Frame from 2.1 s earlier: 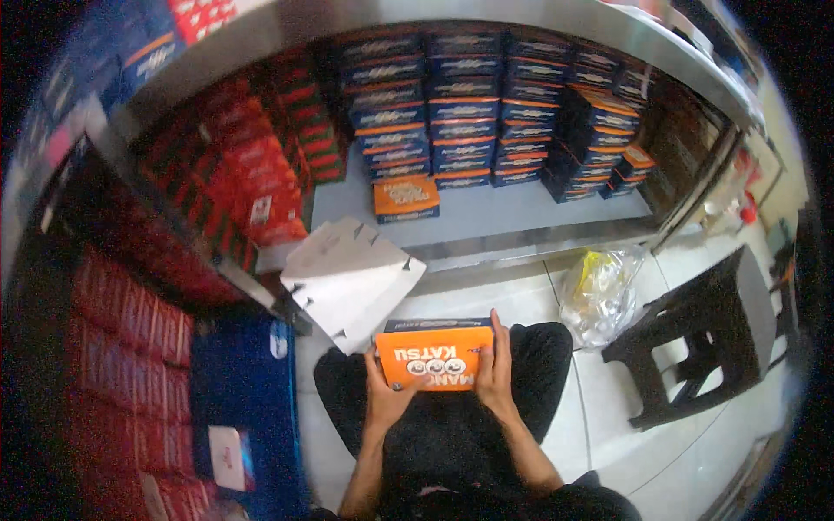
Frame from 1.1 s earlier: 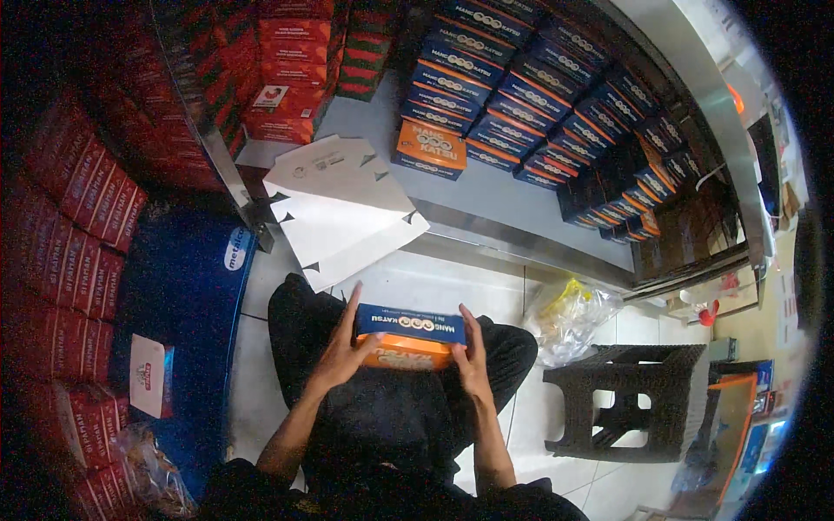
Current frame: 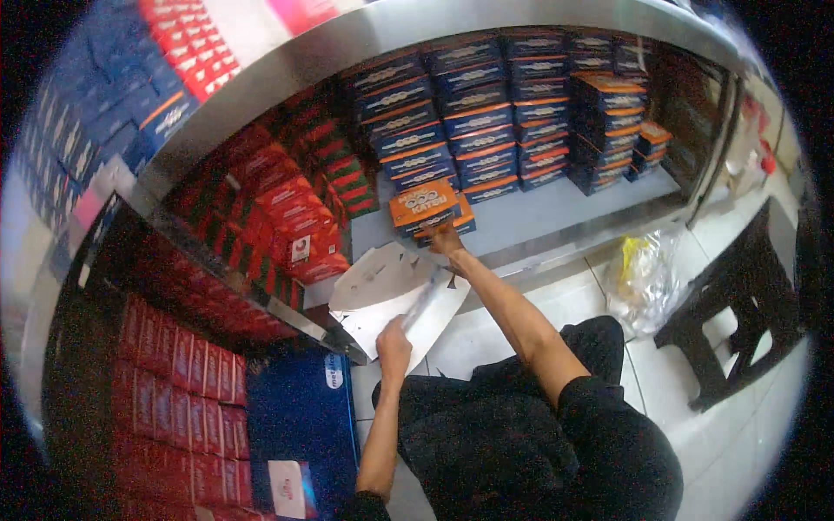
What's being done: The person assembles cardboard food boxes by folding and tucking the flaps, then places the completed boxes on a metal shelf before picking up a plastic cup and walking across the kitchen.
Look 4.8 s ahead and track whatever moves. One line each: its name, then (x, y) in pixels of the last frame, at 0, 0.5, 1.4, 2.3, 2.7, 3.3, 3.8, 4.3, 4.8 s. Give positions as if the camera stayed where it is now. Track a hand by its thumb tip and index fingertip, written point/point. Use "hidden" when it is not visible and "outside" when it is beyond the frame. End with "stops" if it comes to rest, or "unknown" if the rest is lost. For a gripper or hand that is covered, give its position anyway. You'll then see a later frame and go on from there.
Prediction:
orange and blue cardboard food box: (425, 207) (458, 195) (444, 197) stops
orange and blue cardboard food box: (414, 297) (312, 282) (331, 385) (356, 363) (382, 346) (412, 371) (474, 380) (433, 395) (433, 405)
left hand: (401, 329)/(405, 316) (316, 336)/(303, 335) (380, 391)/(354, 381) (428, 386)/(424, 372) (393, 396)/(376, 383) (441, 366)/(429, 369) (474, 445)/(462, 409) (423, 389)/(418, 383) (446, 393)/(435, 380)
right hand: (421, 230)/(441, 214) (448, 217)/(456, 190) (443, 398)/(410, 392) (451, 394)/(438, 364) (479, 372)/(461, 368) (474, 390)/(481, 368) (523, 323)/(519, 319) (459, 390)/(451, 376) (471, 394)/(467, 380)

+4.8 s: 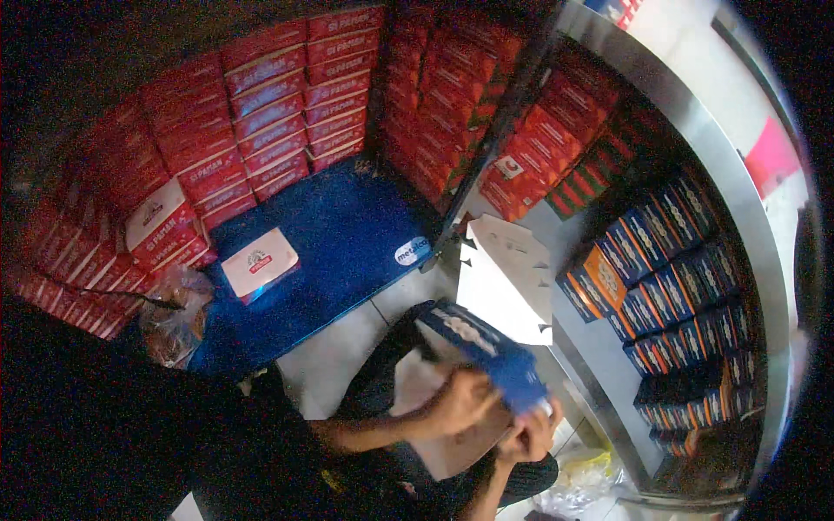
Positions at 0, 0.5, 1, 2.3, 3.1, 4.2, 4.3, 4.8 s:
orange and blue cardboard food box: (472, 380) (556, 380) (527, 371) (519, 378) (519, 392) (643, 301) (628, 277) (633, 283)
orange and blue cardboard food box: (508, 277) (508, 277) (508, 277) (508, 277) (508, 277) (508, 277) (511, 276) (536, 285)
left hand: (500, 391)/(504, 374) (536, 406)/(542, 383) (522, 383)/(522, 367) (473, 393)/(473, 329) (476, 362)/(475, 326) (504, 347)/(515, 328) (486, 333)/(496, 317) (498, 334)/(510, 324)
right hand: (513, 413)/(522, 402) (519, 411)/(563, 407) (517, 398)/(554, 390) (547, 417)/(558, 399) (520, 406)/(546, 394) (614, 286)/(606, 288) (599, 274)/(590, 275) (622, 293)/(626, 305)

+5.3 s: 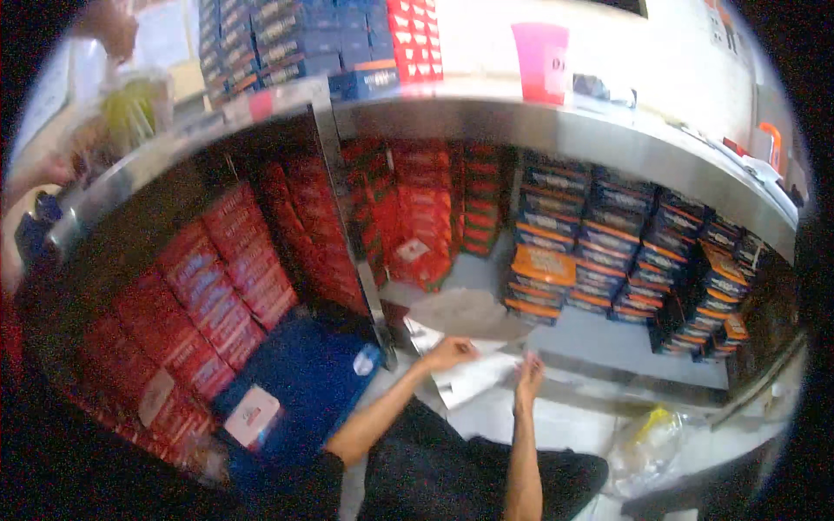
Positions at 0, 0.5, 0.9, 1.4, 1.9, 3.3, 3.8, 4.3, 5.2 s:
orange and blue cardboard food box: (472, 319) (452, 317) (459, 353) (475, 370) (472, 353) (468, 354) (491, 365) (481, 411) (434, 409)
left hand: (472, 351)/(469, 351) (427, 301)/(420, 277) (503, 364)/(491, 349) (482, 396)/(471, 374) (500, 390)/(506, 387) (469, 392)/(467, 372) (489, 401)/(477, 382) (507, 434)/(505, 410) (431, 404)/(431, 399)
right hand: (522, 355)/(527, 355) (500, 354)/(509, 348) (510, 406)/(496, 388) (514, 425)/(513, 412) (513, 429)/(522, 408) (521, 411)/(524, 395) (538, 429)/(541, 414) (525, 440)/(552, 419) (485, 431)/(493, 407)

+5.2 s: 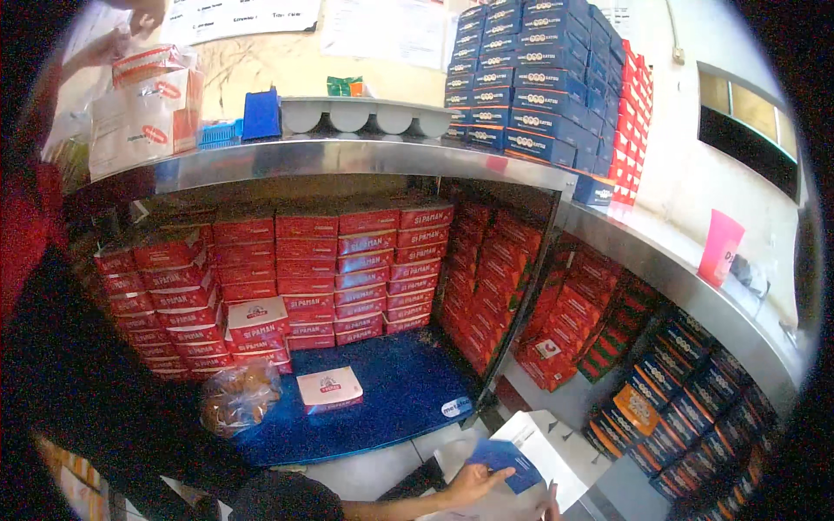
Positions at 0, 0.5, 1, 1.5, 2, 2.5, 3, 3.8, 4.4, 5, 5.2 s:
orange and blue cardboard food box: (495, 475) (469, 479) (516, 474) (545, 495) (505, 501) (516, 512) (508, 514) outside outside (649, 401) (643, 405)
orange and blue cardboard food box: (554, 449) (554, 449) (554, 449) (554, 449) (554, 449) (554, 449) (554, 449) (554, 449) (554, 449) (512, 488) (506, 487)
left hand: (512, 468)/(512, 464) (509, 470)/(500, 478) (510, 471)/(507, 465) (506, 454)/(505, 435) (497, 487)/(495, 463) (505, 488)/(506, 451) (502, 477)/(510, 463) (488, 508)/(491, 500) outside/(481, 516) outside/(539, 509) outside/(526, 504)
right hand: (536, 509)/(553, 495) (504, 506)/(513, 500) (522, 510)/(539, 491) (567, 513)/(600, 514) (519, 516)/(558, 512) outside/(581, 512) outside/(571, 514) outside outside (640, 399)/(629, 403) (612, 453)/(608, 455)

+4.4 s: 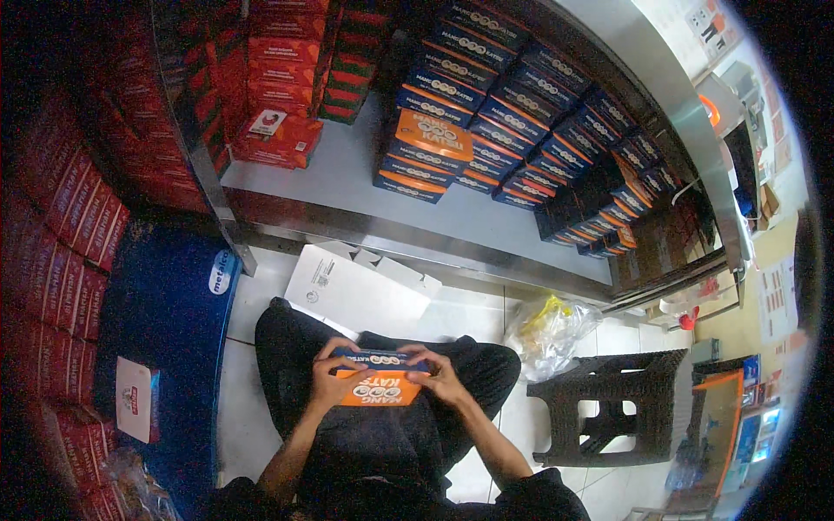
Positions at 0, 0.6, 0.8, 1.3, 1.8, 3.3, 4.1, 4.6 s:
orange and blue cardboard food box: (379, 378) (439, 120) (432, 126) (432, 126) (421, 118) (451, 121) stops
orange and blue cardboard food box: (360, 293) (356, 293) (350, 294) (353, 293) (421, 317) (562, 290) (547, 224) (438, 336)
left hand: (371, 377)/(364, 367) (428, 339)/(399, 291) (402, 338)/(382, 292) (392, 321)/(385, 308) (439, 185)/(447, 163) (510, 289)/(492, 290) (498, 272)/(510, 263) (455, 310)/(440, 277)
right hand: (408, 378)/(411, 369) (438, 127)/(422, 136) (438, 202)/(433, 205) (389, 289)/(399, 270) (480, 320)/(478, 314) (526, 323)/(528, 322) (519, 285)/(555, 278) (475, 363)/(487, 341)

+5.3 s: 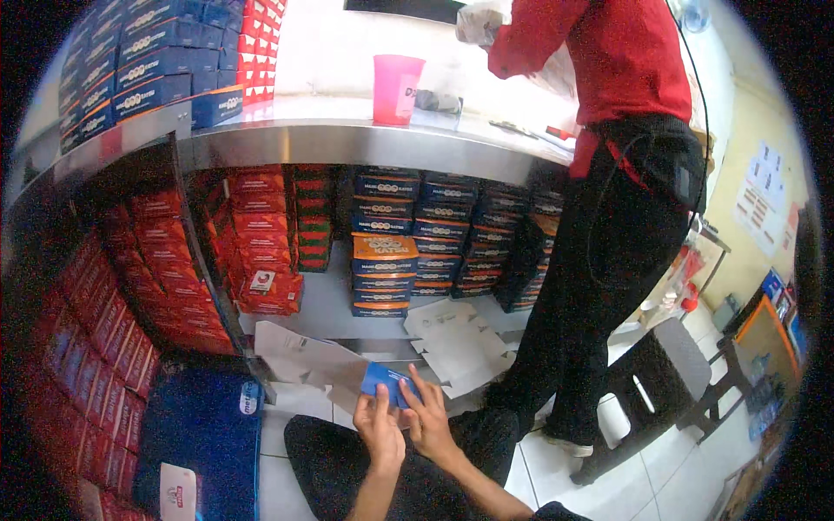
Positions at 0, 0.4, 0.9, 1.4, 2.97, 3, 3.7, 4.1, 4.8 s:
orange and blue cardboard food box: (341, 371) (337, 362) (342, 372) (391, 370) (357, 310) (354, 310) (340, 368) (342, 376) (385, 384)
left hand: (382, 389)/(383, 385) (365, 383)/(364, 380) (375, 383)/(356, 365) (391, 433)/(384, 389) (330, 366)/(318, 362) (332, 358)/(320, 354) (316, 390)/(307, 366) (338, 399)/(310, 379) (360, 396)/(334, 373)
right hand: (404, 408)/(402, 379) (413, 394)/(412, 377) (393, 406)/(397, 383) (451, 356)/(456, 333) (406, 355)/(390, 338) (402, 357)/(392, 337) (422, 372)/(412, 359) (400, 391)/(425, 357) (432, 374)/(438, 350)

